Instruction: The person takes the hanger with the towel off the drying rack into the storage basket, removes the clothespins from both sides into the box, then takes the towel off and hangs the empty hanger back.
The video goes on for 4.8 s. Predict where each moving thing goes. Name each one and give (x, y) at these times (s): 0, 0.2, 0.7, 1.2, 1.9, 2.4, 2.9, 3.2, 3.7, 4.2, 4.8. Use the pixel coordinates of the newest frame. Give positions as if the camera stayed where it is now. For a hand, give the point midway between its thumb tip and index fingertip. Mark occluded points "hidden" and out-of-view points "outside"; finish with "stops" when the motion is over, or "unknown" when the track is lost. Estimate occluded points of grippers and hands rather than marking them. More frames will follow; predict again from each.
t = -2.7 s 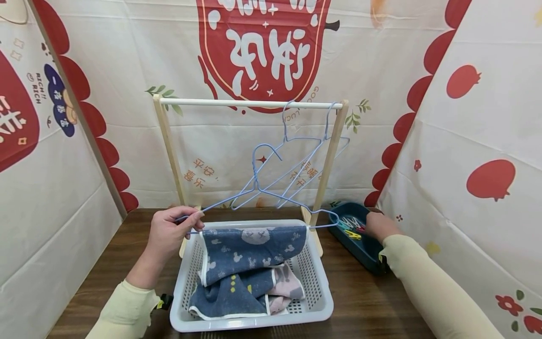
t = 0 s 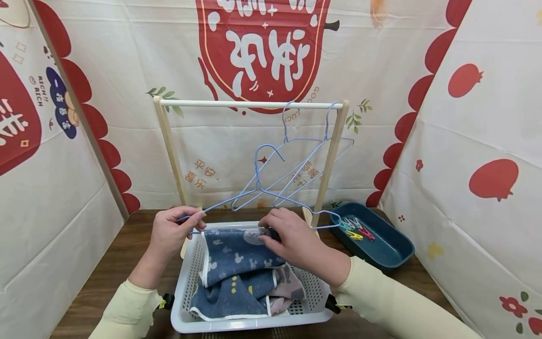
blue wire hanger: (259, 201) (260, 201) (260, 200) (260, 200) (258, 199) (258, 198) (257, 193) (257, 190) (258, 185) (257, 177) (256, 173)
blue towel with mouse pattern: (252, 249) (251, 249) (251, 248) (251, 248) (250, 243) (251, 239) (253, 235) (256, 233) (260, 231) (264, 228) (267, 226)
right hand: (268, 234) (266, 234) (266, 232) (265, 228) (266, 220) (269, 213) (272, 205) (275, 201) (280, 194) (284, 186) (289, 180)

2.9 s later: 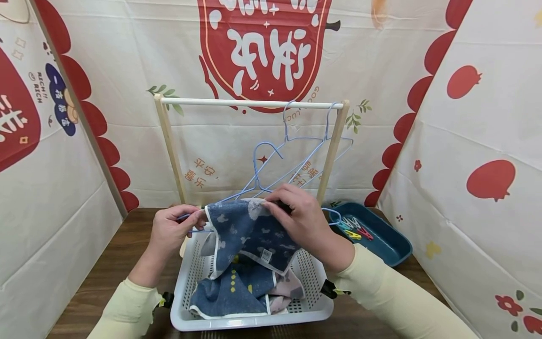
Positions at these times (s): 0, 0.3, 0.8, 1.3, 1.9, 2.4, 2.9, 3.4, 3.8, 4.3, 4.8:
blue wire hanger: (257, 192) (257, 189) (258, 184) (257, 176) (257, 172) (257, 169) (255, 189) (257, 192) (258, 198) stops
blue towel with mouse pattern: (254, 234) (257, 232) (261, 230) (265, 227) (268, 225) (271, 223) (277, 226) (286, 228) (290, 242) (280, 255) (282, 267)
right hand: (272, 204) (276, 200) (281, 193) (285, 185) (291, 179) (298, 173) (307, 166) (324, 162) (312, 181) (294, 209) (286, 233)

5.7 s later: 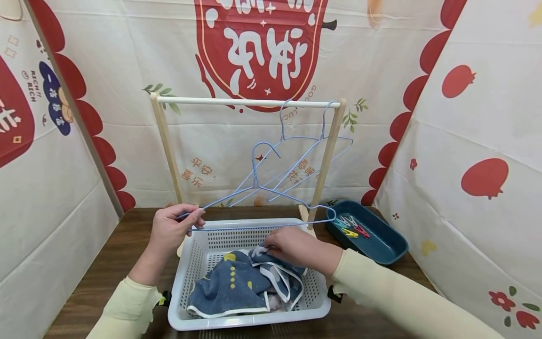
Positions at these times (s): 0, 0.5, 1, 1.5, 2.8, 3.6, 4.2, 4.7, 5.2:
blue wire hanger: (256, 197) (254, 197) (254, 197) (253, 196) (243, 196) (179, 165) (195, 144) (210, 143) (216, 152)
blue towel with mouse pattern: (280, 273) (281, 276) (278, 271) (278, 262) stops
left hand: (210, 212) (209, 213) (208, 213) (207, 213) (194, 215) (133, 200) (150, 181) (170, 175) (177, 181)
right hand: (275, 254) (273, 263) (273, 255) (291, 238) (313, 241) stops

